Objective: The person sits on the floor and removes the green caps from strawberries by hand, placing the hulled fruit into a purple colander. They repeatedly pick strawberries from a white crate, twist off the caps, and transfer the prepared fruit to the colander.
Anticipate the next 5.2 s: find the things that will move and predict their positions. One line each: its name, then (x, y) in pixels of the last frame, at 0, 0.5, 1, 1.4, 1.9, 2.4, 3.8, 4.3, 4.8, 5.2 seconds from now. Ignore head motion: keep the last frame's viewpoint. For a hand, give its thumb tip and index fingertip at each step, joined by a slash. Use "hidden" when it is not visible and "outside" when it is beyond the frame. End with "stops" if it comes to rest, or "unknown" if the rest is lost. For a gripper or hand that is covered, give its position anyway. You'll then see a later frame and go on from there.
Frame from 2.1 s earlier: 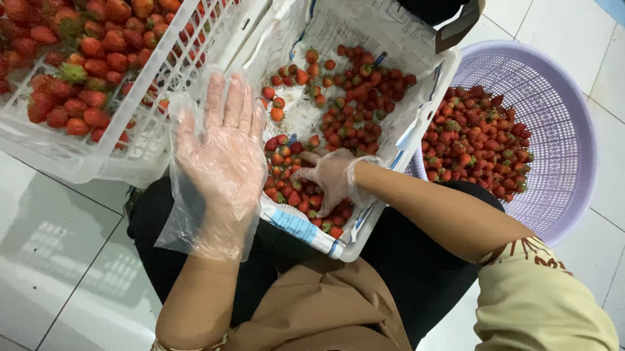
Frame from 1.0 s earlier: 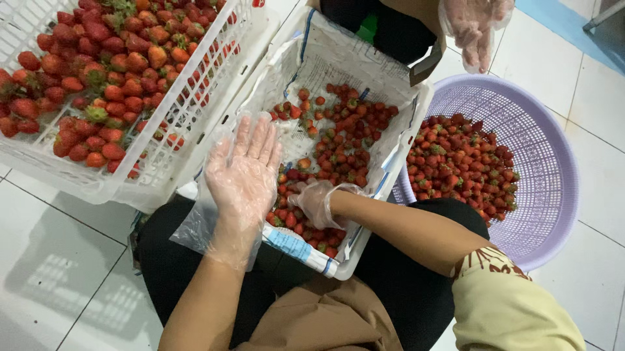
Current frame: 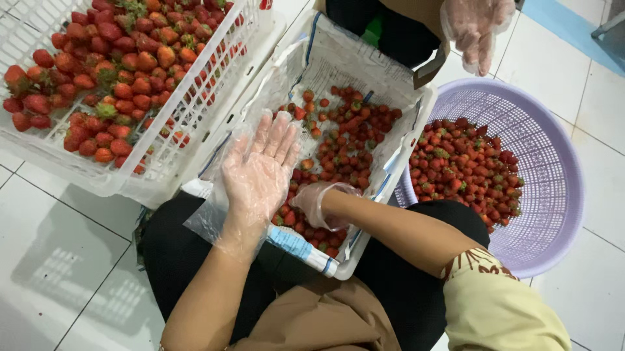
handful of strawberries: hidden hidden (312, 128) (287, 149) (291, 154) (295, 160) (292, 167) stops
large red strawberry: hidden hidden hidden hidden hidden (301, 140) (339, 131) (339, 136) (351, 118) (352, 118)
left hand: (241, 134)/(270, 114) (241, 135)/(267, 117) (273, 142)/(295, 135) (270, 141)/(297, 131) (273, 156)/(289, 141) (272, 144)/(298, 126) (272, 143)/(290, 135) stops
right hand: (323, 216)/(304, 207) (322, 215)/(300, 209) (296, 152)/(294, 135) (274, 189)/(264, 167) (274, 180)/(260, 168) (316, 129)/(282, 123) (355, 129)/(342, 119) (356, 127)/(342, 113) (364, 99)/(357, 111) (356, 93)/(354, 119)

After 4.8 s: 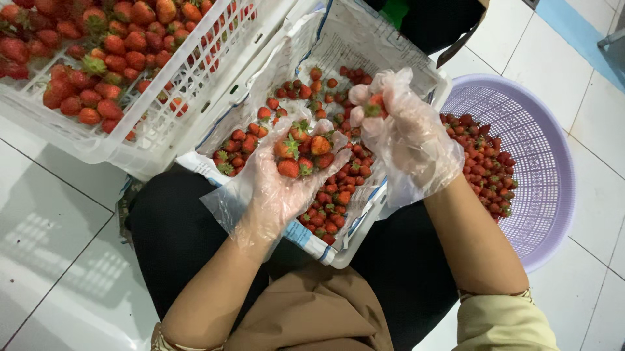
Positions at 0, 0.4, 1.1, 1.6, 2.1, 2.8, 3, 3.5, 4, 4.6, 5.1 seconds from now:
handful of strawberries: (303, 152) (303, 153) (297, 155) (296, 152) (297, 152) (290, 155) (290, 158) (283, 175) (280, 165) (278, 162) (276, 163)
large red strawberry: (375, 105) (379, 105) (377, 120) (376, 129) (382, 133) (389, 123) (391, 127) hidden hidden hidden (375, 146)
orange-red strawberry: (320, 145) (320, 146) (336, 129) (350, 116) (363, 109) (382, 81) (385, 84) (400, 88) (402, 89) (382, 110) (366, 127)
left hand: (283, 125)/(305, 117) (284, 124)/(305, 119) (286, 133)/(310, 119) (276, 127)/(307, 115) (279, 127)/(304, 116) (272, 132)/(299, 121) (269, 136)/(298, 123) (260, 152)/(287, 137) (257, 140)/(281, 125) (256, 142)/(282, 124) (259, 138)/(285, 122)
right hand: (395, 85)/(382, 98) (390, 77)/(380, 106) (324, 141)/(332, 134) (360, 102)/(344, 105) (380, 77)/(340, 102) (397, 65)/(362, 101) (399, 69)/(356, 101) (376, 105)/(386, 64) (383, 100)/(391, 77) (300, 164)/(300, 149) (384, 76)/(343, 114)

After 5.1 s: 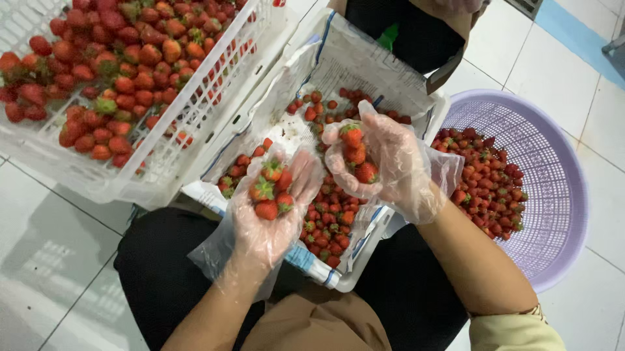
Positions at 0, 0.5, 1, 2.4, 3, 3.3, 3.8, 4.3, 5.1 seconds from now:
handful of strawberries: (271, 190) (287, 193) (289, 201) (267, 195) (281, 200) (276, 203) (288, 207) (292, 209) (257, 196)
left hand: (254, 167)/(280, 150) (275, 174)/(299, 158) (282, 178)/(305, 170) (253, 167)/(282, 150) (269, 175)/(297, 162) (265, 172)/(301, 153) (285, 175)/(310, 170) (287, 177)/(306, 171) (235, 166)/(264, 136)
right hand: (370, 105)/(333, 142) (312, 163)/(303, 162) (317, 173)/(303, 159) (460, 144)/(485, 134) (292, 199)/(293, 191) (337, 147)/(330, 158) (300, 204)/(302, 191) (295, 214)/(290, 194) (202, 13)/outside

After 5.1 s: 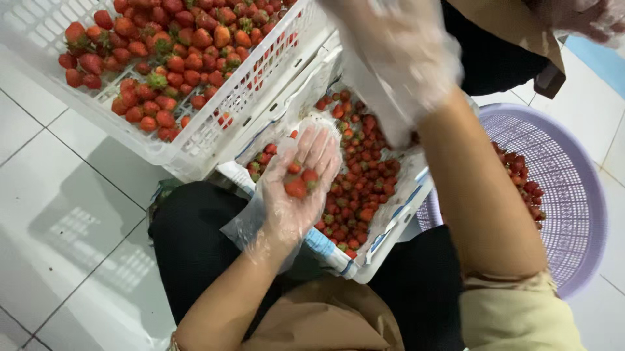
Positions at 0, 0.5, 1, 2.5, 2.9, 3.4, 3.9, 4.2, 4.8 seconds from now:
handful of strawberries: (300, 181) (325, 196) (320, 196) (317, 196) (352, 181) hidden hidden hidden hidden
left hand: (286, 149)/(313, 127) (309, 157)/(343, 139) (310, 153)/(348, 138) (281, 153)/(312, 138) (258, 163)/(300, 126) (212, 148)/(243, 116) (218, 149)/(242, 131) (221, 144)/(246, 124) (223, 144)/(249, 122)
right hand: (314, 2)/outside (337, 212)/(329, 187) (402, 145)/(372, 156) (329, 185)/(332, 175) (344, 183)/(346, 177) (468, 180)/(491, 153) (272, 186)/(281, 157) (293, 140)/(296, 141) (273, 159)/(277, 153)

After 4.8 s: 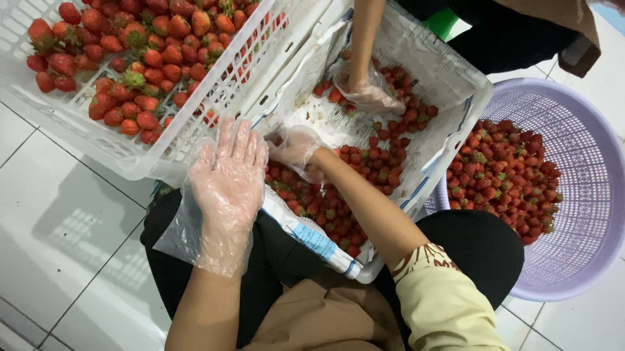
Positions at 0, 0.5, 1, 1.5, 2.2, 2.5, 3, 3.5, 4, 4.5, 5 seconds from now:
handful of strawberries: hidden hidden hidden hidden (348, 144) (352, 130) (362, 128) (344, 108) (303, 101) (294, 91) (311, 90)
left hand: (205, 145)/(231, 117) (207, 142)/(234, 114) (209, 142)/(236, 114) (208, 140)/(235, 112) (232, 141)/(261, 118) (240, 142)/(269, 121) (251, 142)/(281, 124) (272, 155)/(285, 146) (287, 163)/(307, 150) stops
right hand: (267, 152)/(273, 143) (268, 176)/(285, 160) (266, 180)/(276, 172) (267, 189)/(283, 181) (339, 129)/(334, 121) (354, 100)/(341, 114) (380, 82)/(351, 110) (358, 73)/(336, 93) (306, 72)/(294, 89) (296, 60)/(284, 77) (317, 54)/(305, 76)

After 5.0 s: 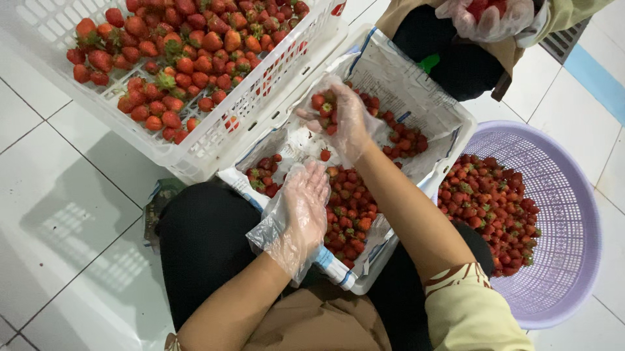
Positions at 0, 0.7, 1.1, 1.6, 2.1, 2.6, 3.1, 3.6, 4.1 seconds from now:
handful of strawberries: (325, 108) (324, 152) (324, 183) (331, 186) (328, 186) (327, 185) (326, 183) (334, 191) (332, 191)
small red strawberry: hidden hidden hidden hidden (398, 185) (381, 185) (395, 186) (406, 183) (416, 180)
left hand: (298, 170)/(315, 160) (330, 168)/(347, 163) (303, 160)/(324, 146) (313, 157)/(339, 145) (315, 158)/(335, 147) (311, 156)/(337, 141) (310, 159)/(335, 142) (324, 161)/(356, 154) (322, 163)/(358, 146)
right hand: (333, 79)/(321, 96) (325, 196)/(319, 185) (405, 155)/(405, 153) (356, 198)/(359, 187) (408, 186)/(411, 161) (356, 197)/(354, 182) (397, 162)/(374, 160) (357, 186)/(357, 176) (411, 136)/(396, 156)

